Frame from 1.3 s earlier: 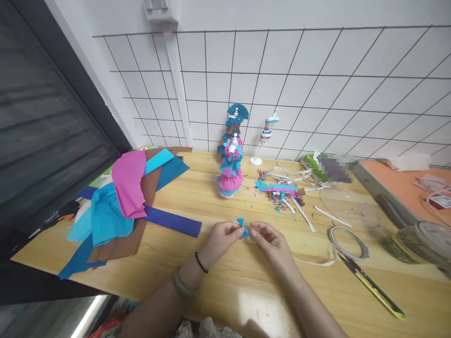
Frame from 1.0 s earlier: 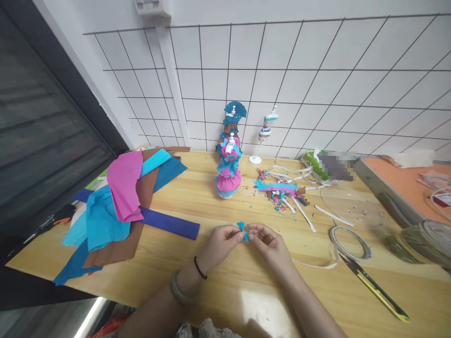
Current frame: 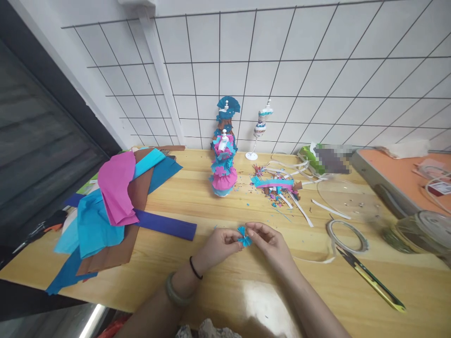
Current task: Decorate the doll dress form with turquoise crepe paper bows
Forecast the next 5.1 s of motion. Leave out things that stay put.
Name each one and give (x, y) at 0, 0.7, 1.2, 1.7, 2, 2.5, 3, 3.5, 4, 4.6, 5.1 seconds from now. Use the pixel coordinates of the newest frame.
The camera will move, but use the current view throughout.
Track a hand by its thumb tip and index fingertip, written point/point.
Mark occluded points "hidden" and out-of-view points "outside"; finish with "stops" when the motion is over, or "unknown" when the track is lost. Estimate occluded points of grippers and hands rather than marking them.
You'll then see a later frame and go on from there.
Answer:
small turquoise crepe paper bow: (244, 237) (245, 232) (241, 238) (236, 232) (239, 238) stops
left hand: (245, 246)/(245, 251) (245, 240)/(249, 240) (242, 233)/(242, 233) (232, 223)/(234, 225) (242, 231)/(241, 232) (237, 227)/(237, 228) (239, 230)/(239, 231) (235, 224)/(237, 224) (244, 239)/(238, 219) stops

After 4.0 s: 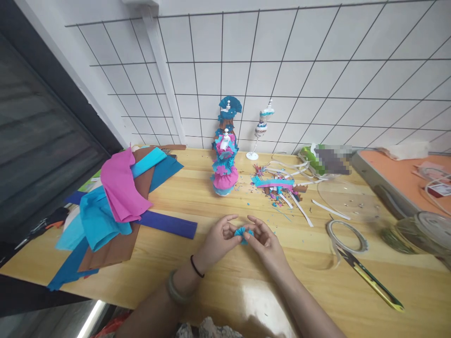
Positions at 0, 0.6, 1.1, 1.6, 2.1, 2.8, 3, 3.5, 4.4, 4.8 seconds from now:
small turquoise crepe paper bow: (243, 234) (242, 237) (241, 236) (240, 233) (241, 232) (243, 232) (246, 230) (249, 229) (218, 191) (218, 192)
left hand: (245, 238)/(239, 218) (243, 238)/(237, 216) (242, 236)/(237, 216) (241, 232)/(234, 214) (242, 237)/(237, 215) (244, 238)/(236, 212) (238, 231)/(233, 208) (216, 196)/(214, 192) (217, 195)/(216, 185) (212, 191)/(215, 186)
right hand: (246, 233)/(248, 218) (248, 232)/(250, 218) (248, 233)/(248, 219) (248, 232)/(248, 219) (246, 234)/(249, 220) (244, 237)/(246, 222) (248, 234)/(250, 220) (250, 233)/(249, 226) (221, 194)/(222, 190) (220, 194)/(222, 192)

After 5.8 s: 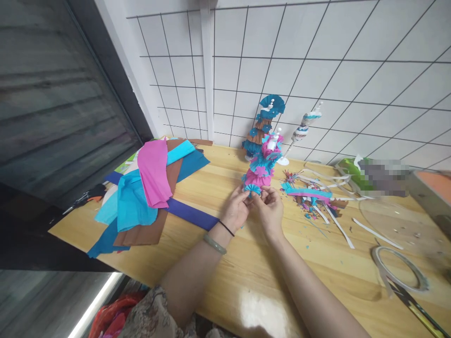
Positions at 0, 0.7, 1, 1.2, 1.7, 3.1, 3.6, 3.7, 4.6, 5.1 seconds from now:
right hand: (255, 192)/(262, 188) (253, 196)/(261, 188) (255, 195)/(262, 188) (255, 193)/(264, 187) (256, 197)/(263, 185) (263, 203)/(259, 198) (257, 201)/(255, 193) (257, 201)/(255, 192) (257, 203)/(251, 198) (258, 202)/(252, 196)

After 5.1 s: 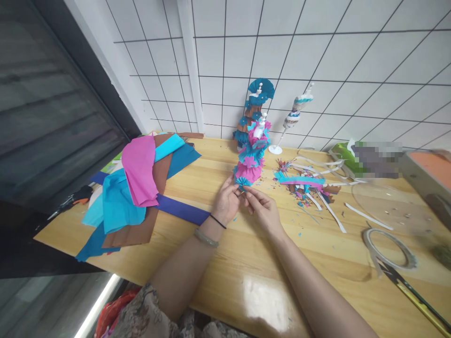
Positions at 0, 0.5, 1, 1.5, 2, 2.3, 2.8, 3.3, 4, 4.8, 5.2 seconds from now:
left hand: (240, 186)/(240, 174) (240, 187)/(235, 172) (242, 186)/(233, 170) (242, 185)/(234, 171) (242, 185)/(237, 172) (239, 184)/(235, 172) (246, 187)/(235, 170) (238, 182)/(236, 170) (237, 180)/(233, 170) (229, 178)/(234, 174) (223, 177)/(230, 174)
right hand: (248, 194)/(243, 188) (250, 194)/(245, 189) (250, 195)/(244, 189) (250, 195)/(246, 187) (249, 195)/(243, 188) (253, 194)/(248, 191) (258, 193)/(255, 189) (260, 187)/(260, 192) (256, 185)/(261, 195) (295, 160)/(289, 158) (259, 117)/(254, 117)

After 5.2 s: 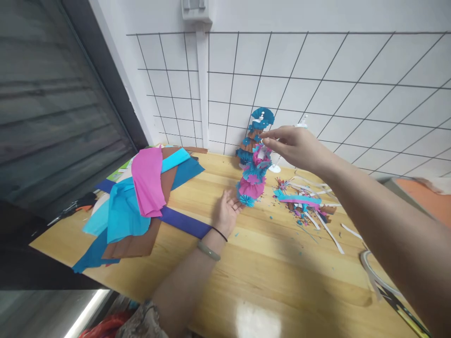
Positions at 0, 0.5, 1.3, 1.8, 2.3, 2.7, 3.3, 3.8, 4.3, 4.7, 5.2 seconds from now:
small turquoise crepe paper bow: (247, 200) (236, 192) (224, 179) (223, 175) (220, 176) (217, 172) (211, 153) (210, 152) stops
doll dress form with pink and turquoise dress: (255, 175) (255, 171) (242, 162) (241, 159) (237, 161) (236, 157) (225, 141) (223, 139) stops
left hand: (227, 191)/(234, 190) (222, 193)/(232, 192) (223, 194)/(230, 196) (232, 197)/(241, 209) (234, 196)/(240, 208) (236, 196)/(241, 208) (247, 199)/(245, 214) (251, 200)/(254, 209) (237, 196)/(249, 212) (237, 195)/(248, 209) (247, 200)/(248, 203)
right hand: (264, 142)/(260, 141) (260, 135)/(265, 142) (244, 127)/(250, 134) (242, 126)/(246, 132) (239, 130)/(244, 136) (241, 126)/(241, 129) (227, 112)/(228, 115) (224, 111)/(225, 115) (225, 110)/(227, 109) (244, 154)/(242, 154) (289, 264)/(303, 289)

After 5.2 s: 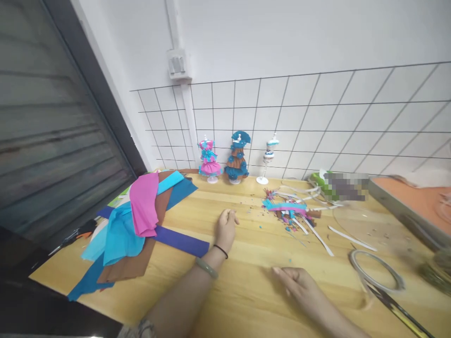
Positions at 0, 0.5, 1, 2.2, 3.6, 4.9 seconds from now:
pink crepe paper sheet: (144, 204) (144, 204) (144, 204) (184, 202) (243, 253) (214, 266)
left hand: (234, 211)/(237, 215) (245, 219)/(243, 218) (238, 227)/(239, 228) (195, 229)/(187, 203) (230, 236)/(233, 237) (192, 261)/(207, 248)
right hand: (273, 269)/(291, 294) (274, 282)/(291, 306) (298, 265)/(296, 277) (290, 273)/(282, 281) (291, 267)/(278, 255) (285, 301)/(274, 285)

